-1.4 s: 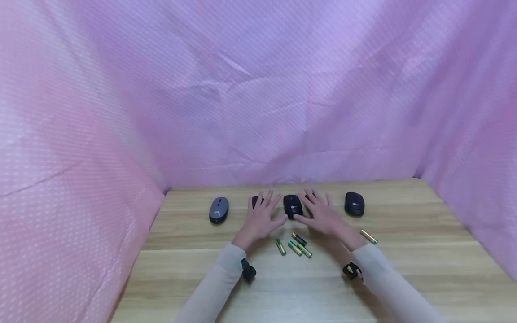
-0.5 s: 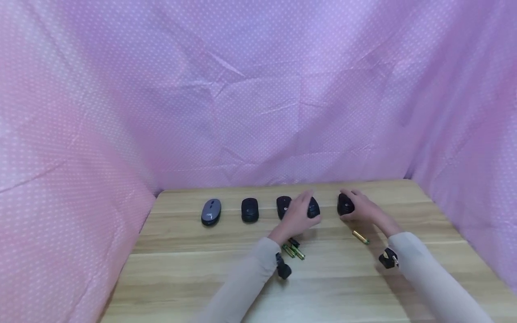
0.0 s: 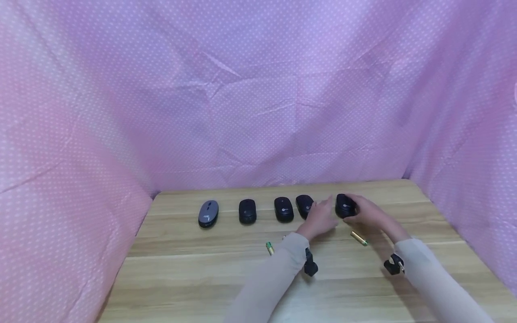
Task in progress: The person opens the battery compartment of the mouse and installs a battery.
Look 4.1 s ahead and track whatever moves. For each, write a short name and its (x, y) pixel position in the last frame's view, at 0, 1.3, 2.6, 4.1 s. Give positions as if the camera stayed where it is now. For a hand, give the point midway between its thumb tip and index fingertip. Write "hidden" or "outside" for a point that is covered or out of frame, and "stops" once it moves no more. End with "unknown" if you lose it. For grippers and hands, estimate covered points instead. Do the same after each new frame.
black wireless mouse: (346, 205) (334, 198) (297, 204) (296, 208)
left hand: (335, 209) (328, 198) (296, 196) (292, 198)
right hand: (344, 209) (335, 201) (302, 189) (298, 197)

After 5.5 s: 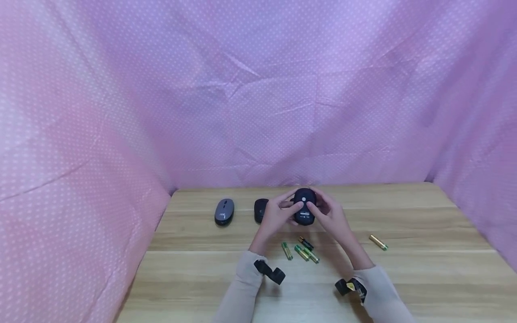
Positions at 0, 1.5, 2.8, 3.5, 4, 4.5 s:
black wireless mouse: (305, 206) (308, 208) (300, 207) (296, 203) stops
black battery cover: (308, 195) (313, 194) (336, 196) (327, 233) (328, 236) (329, 238)
left hand: (299, 198) (304, 199) (295, 198) (289, 194) stops
right hand: (309, 197) (313, 197) (338, 199) (328, 235) (329, 238) (329, 240)

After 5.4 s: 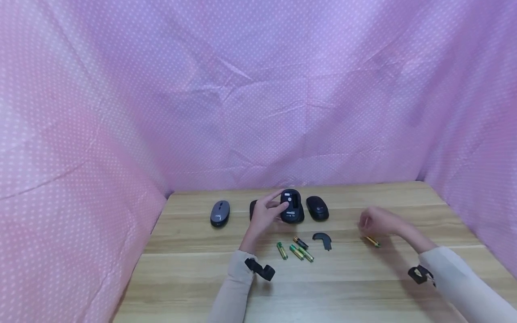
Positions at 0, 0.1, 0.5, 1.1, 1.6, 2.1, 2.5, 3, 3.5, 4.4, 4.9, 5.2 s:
gold and green AA battery: (372, 240) (372, 240) (373, 238) (373, 238) (372, 238) (340, 213) (314, 207) (303, 204) (302, 203) (304, 204) stops
left hand: (284, 197) (284, 198) (287, 198) (289, 199) (290, 200) (288, 199) (288, 200) (290, 198) (289, 196) (294, 200) stops
right hand: (362, 235) (366, 240) (371, 243) (371, 242) (369, 241) (335, 212) (312, 207) (302, 208) (299, 205) (302, 201) stops

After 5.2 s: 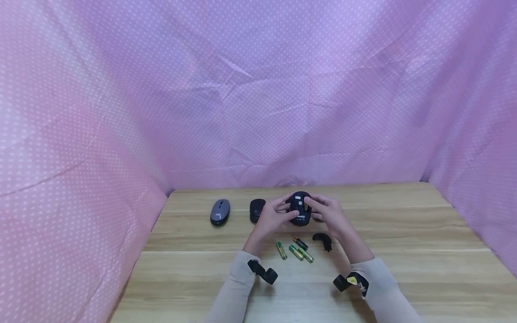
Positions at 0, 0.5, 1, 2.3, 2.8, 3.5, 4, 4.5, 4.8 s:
black wireless mouse: (300, 208) (303, 210) (303, 210) (294, 205) (289, 194) (288, 195) (289, 196) (291, 200) (295, 204)
black battery cover: (323, 238) (323, 238) (323, 238) (323, 238) (322, 238) (318, 237) (311, 217) (310, 186) (306, 185)
gold and green AA battery: (306, 205) (309, 208) (308, 208) (298, 201) (293, 189) (292, 191) (293, 192) (295, 196) (299, 200)
left hand: (296, 203) (298, 204) (299, 205) (287, 199) (282, 190) (281, 190) (282, 191) (284, 195) (290, 198)
right hand: (305, 198) (307, 199) (307, 200) (318, 231) (323, 241) (319, 239) (312, 223) (308, 191) (307, 189)

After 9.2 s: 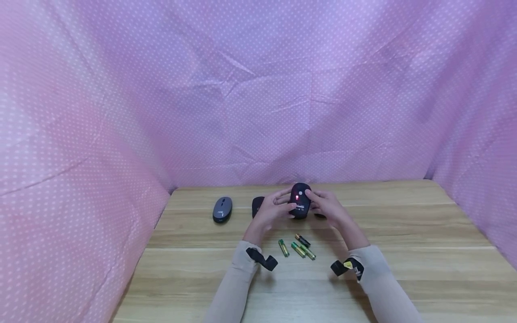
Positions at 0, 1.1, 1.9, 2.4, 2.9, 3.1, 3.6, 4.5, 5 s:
black wireless mouse: (300, 201) (316, 205) (335, 208) (345, 209) (349, 210) stops
left hand: (294, 197) (308, 205) (336, 210) (345, 212) (348, 214) (351, 215) (353, 215) (351, 216) (337, 207)
right hand: (304, 195) (320, 207) (341, 210) (349, 213) (353, 216) (354, 216) (357, 218) (355, 217) (343, 210)

